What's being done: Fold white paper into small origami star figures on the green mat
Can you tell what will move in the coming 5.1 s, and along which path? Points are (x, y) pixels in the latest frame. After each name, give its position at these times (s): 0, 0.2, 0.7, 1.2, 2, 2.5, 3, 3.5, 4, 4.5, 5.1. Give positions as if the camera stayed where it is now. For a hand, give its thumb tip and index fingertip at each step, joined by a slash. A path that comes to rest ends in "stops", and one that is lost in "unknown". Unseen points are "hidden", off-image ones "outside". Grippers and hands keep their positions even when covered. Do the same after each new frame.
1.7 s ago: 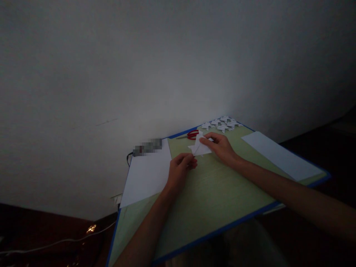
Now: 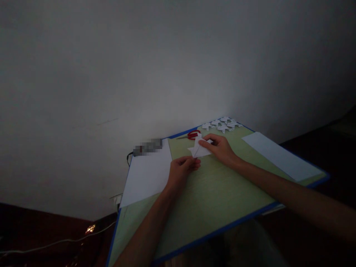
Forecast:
partly folded white paper star: (199, 148) (199, 148) (198, 149) (196, 157) (195, 157) (194, 157) (194, 156) (193, 158) stops
left hand: (196, 158)/(197, 161) (195, 157)/(197, 161) (189, 158)/(191, 158) (193, 154)/(190, 152) (194, 154)/(190, 151) (193, 154)/(190, 152) (193, 157)/(192, 153) (193, 160)/(194, 152) (198, 160)/(195, 152) (198, 159)/(195, 152) (194, 160)/(190, 148)
right hand: (199, 142)/(200, 143) (199, 142)/(200, 143) (199, 142)/(200, 144) (195, 150)/(194, 153) (196, 152)/(193, 148) (195, 151)/(193, 150) (195, 153)/(194, 152) (195, 154)/(196, 155) (195, 154)/(196, 156) (195, 154)/(195, 159) (196, 153)/(193, 156)

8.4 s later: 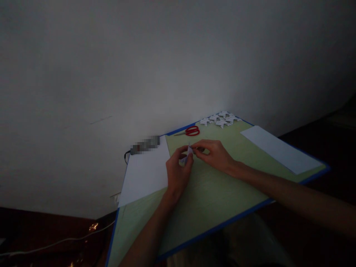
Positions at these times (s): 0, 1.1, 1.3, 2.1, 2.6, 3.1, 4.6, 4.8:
left hand: (192, 154)/(190, 148) (190, 153)/(186, 147) (189, 152)/(185, 148) (188, 153)/(182, 150) (188, 153)/(183, 152) (189, 153)/(183, 149) (182, 150)/(182, 152) (181, 149)/(181, 151)
right hand: (194, 151)/(188, 150) (193, 150)/(190, 150) (192, 150)/(190, 150) (190, 154)/(187, 149) (190, 156)/(188, 152) (192, 156)/(188, 151) (193, 145)/(191, 140) (195, 148)/(191, 140)

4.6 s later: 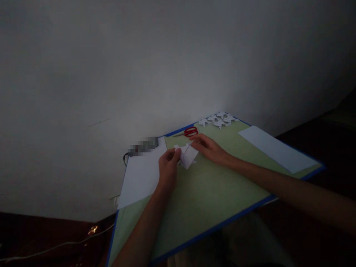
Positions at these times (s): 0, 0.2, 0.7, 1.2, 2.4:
right hand: (192, 145)/(190, 140) (194, 147)/(190, 139) (194, 153)/(188, 152) (186, 165)/(191, 145) (190, 152)/(189, 140)

